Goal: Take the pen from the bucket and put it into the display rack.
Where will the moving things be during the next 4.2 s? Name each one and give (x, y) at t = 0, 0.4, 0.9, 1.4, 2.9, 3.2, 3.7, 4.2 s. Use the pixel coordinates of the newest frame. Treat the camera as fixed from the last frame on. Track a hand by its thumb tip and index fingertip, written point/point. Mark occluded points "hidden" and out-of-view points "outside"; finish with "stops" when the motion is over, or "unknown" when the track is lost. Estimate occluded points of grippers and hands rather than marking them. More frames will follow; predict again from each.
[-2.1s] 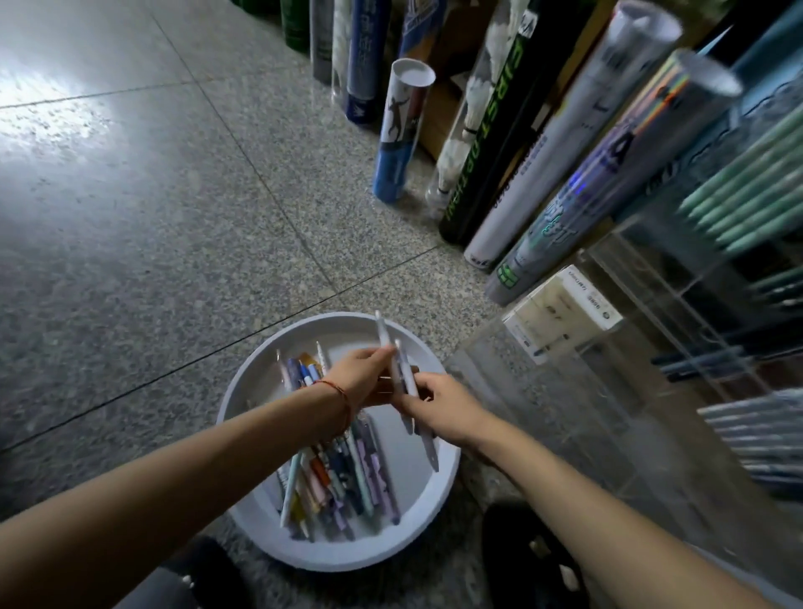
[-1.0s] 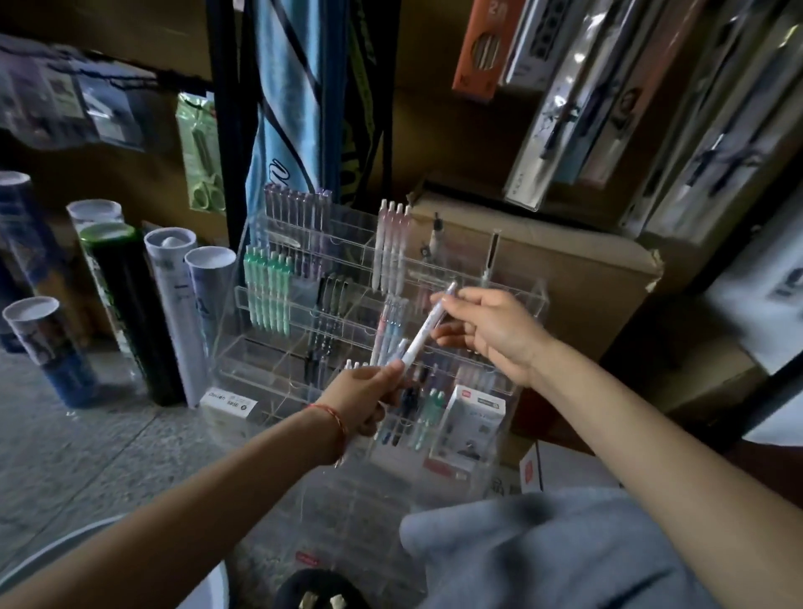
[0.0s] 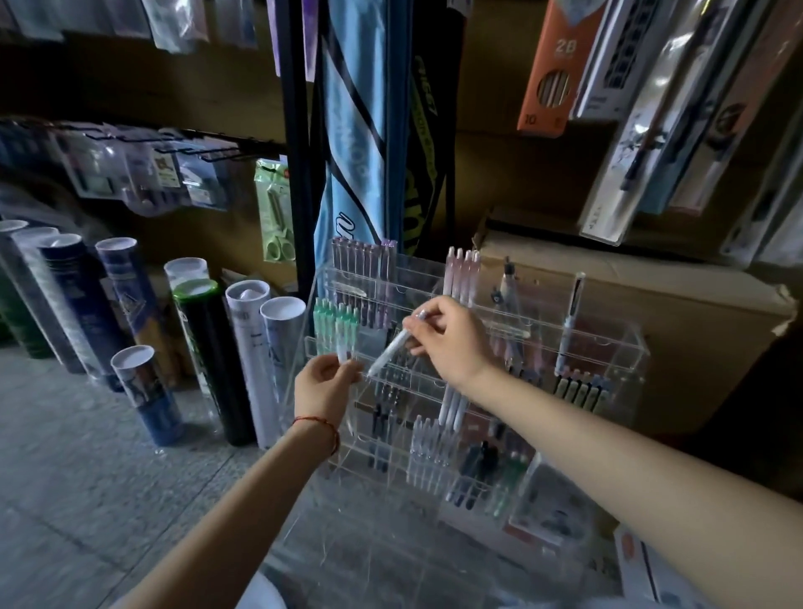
white pen: (395, 344) (350, 393) (335, 366) (332, 420) (322, 423) stops
white pen with pale blue top: (341, 358) (319, 385) (304, 394) (300, 396) (309, 427) (315, 426) stops
left hand: (355, 361)/(356, 360) (325, 382)/(332, 388) (310, 388)/(313, 399) (308, 395)/(315, 399) (282, 426)/(313, 374) (285, 428)/(316, 376) (211, 456)/(233, 425) outside
right hand: (404, 316)/(411, 320) (347, 366)/(359, 369) (332, 342)/(342, 345) (333, 407)/(340, 402) (327, 388)/(338, 399) (320, 389)/(329, 392) (264, 355)/(259, 362) outside

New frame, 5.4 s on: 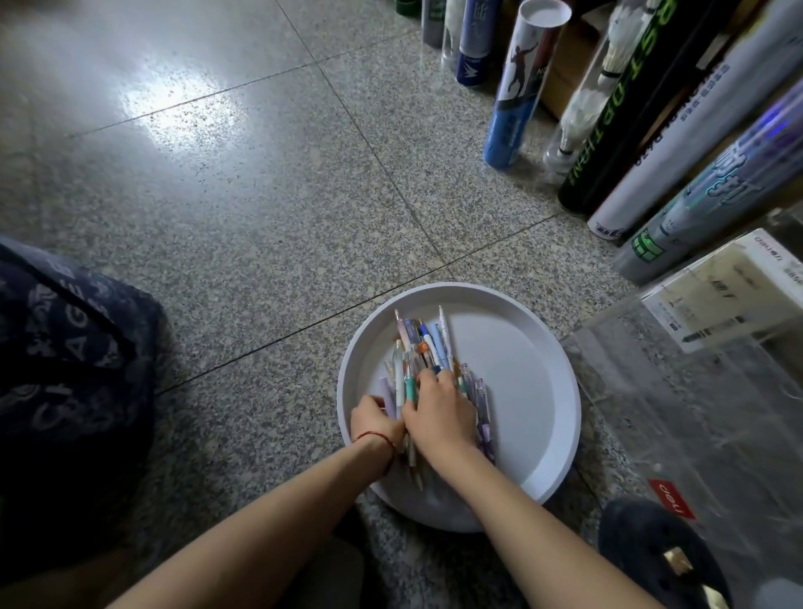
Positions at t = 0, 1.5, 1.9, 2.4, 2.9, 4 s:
teal and white pen: (410, 392) (528, 371) outside outside outside outside
pink and white pen: hidden (531, 398) outside outside outside outside
orange and white pen: hidden (499, 353) (579, 364) (753, 387) outside outside
gold and white pen: hidden (460, 332) (724, 166) outside outside outside
left hand: (409, 411)/(398, 418) (482, 379)/(511, 381) outside outside outside outside
right hand: (413, 389)/(421, 372) (498, 359)/(496, 375) outside outside outside outside

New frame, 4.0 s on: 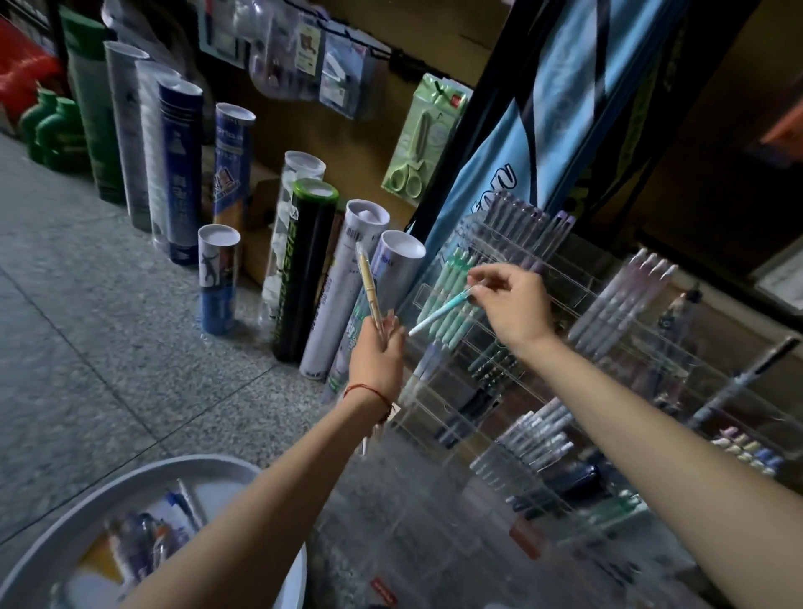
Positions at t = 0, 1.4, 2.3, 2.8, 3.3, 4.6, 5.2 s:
teal and white pen: (443, 310) (414, 373) stops
pink and white pen: (383, 370) (424, 291) (406, 367) stops
orange and white pen: (373, 389) (360, 384) (383, 372) (403, 316) (396, 311) (400, 353) (400, 347)
gold and white pen: (371, 295) (385, 291) (378, 295) (390, 296) (380, 295) (395, 309) (397, 290)
left hand: (401, 324)/(399, 322) (382, 327)/(395, 325) (384, 351)/(395, 323) (397, 335)/(403, 338) (375, 333)/(387, 316) (384, 359)/(397, 331) (384, 319)/(381, 332)
right hand: (473, 286)/(466, 270) (455, 255)/(449, 253) (408, 304)/(400, 300) (422, 286)/(407, 277) (423, 287)/(416, 279) (409, 325)/(406, 327) (403, 255)/(399, 263)

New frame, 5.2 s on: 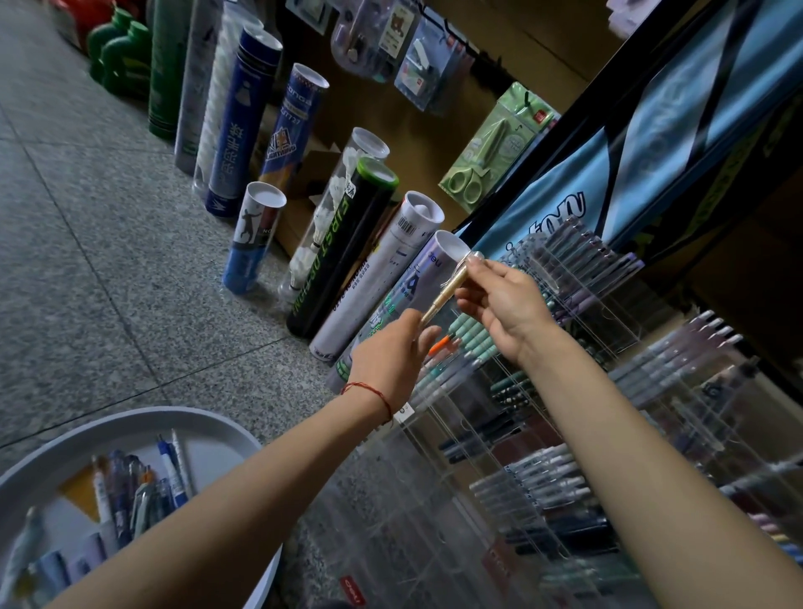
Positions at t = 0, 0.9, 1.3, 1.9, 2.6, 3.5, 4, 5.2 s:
gold and white pen: (445, 294) (438, 333) (424, 346) stops
clear purple pen: hidden hidden hidden (232, 568) (214, 542) (634, 289) (719, 325) (642, 284)
clear purple pen: hidden hidden hidden (216, 550) (201, 542) (649, 254) (755, 258) (639, 248)
left hand: (430, 320)/(422, 333) (409, 371)/(433, 331) (399, 370)/(416, 339) (241, 397)/(267, 388) (133, 528)/(161, 520) (612, 259)/(610, 284) (694, 260)/(731, 277) (604, 259)/(622, 265)
right hand: (467, 260)/(462, 268) (448, 308)/(455, 304) (441, 320)/(447, 303) (360, 339)/(359, 309) (194, 563)/(208, 567) (570, 303)/(609, 323) (692, 296)/(661, 289) (672, 242)/(647, 249)

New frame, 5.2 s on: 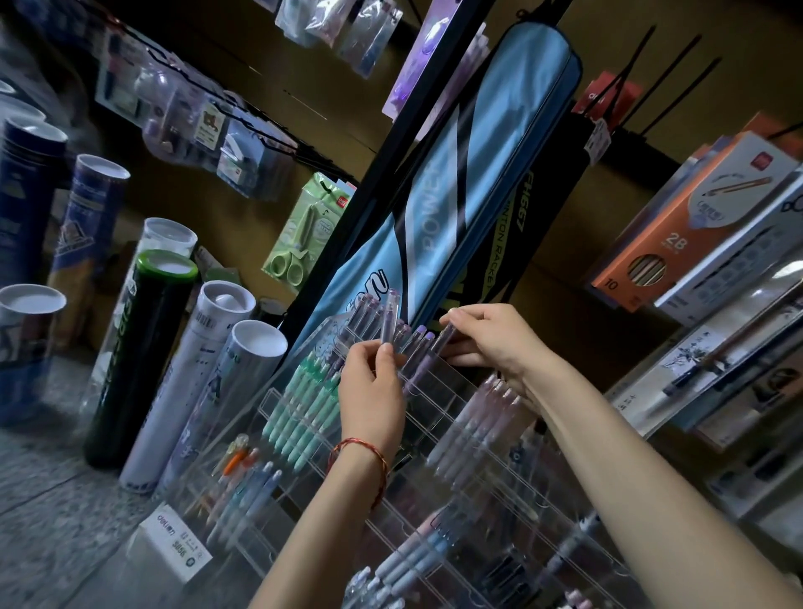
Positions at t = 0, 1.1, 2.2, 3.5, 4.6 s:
clear purple pen: (388, 329) (431, 340) (440, 358) hidden hidden
left hand: (382, 338)/(397, 343) (422, 353)/(425, 353) (409, 387)/(413, 329) outside outside
right hand: (448, 311)/(433, 319) (446, 312)/(446, 307) (444, 340)/(452, 336) outside outside

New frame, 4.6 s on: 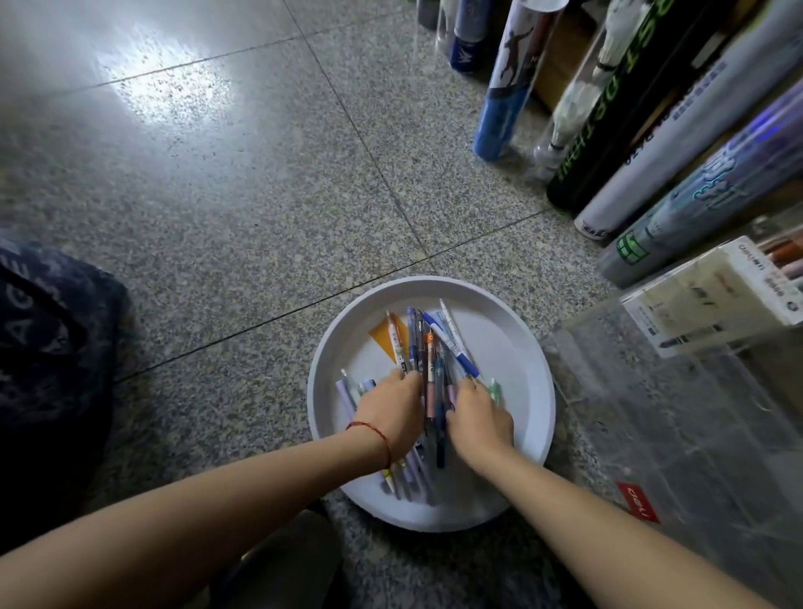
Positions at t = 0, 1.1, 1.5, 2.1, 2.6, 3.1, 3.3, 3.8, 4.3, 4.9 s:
dark purple pen: (423, 364) (422, 353) (501, 319) hidden hidden hidden hidden hidden hidden hidden
clear purple pen: (413, 345) (367, 333) (462, 295) hidden hidden outside outside hidden hidden hidden
left hand: (414, 386)/(414, 388) (378, 334)/(385, 358) (507, 275)/(522, 287) unknown
right hand: (454, 390)/(463, 383) (429, 366)/(425, 371) (499, 332)/(484, 331) unknown

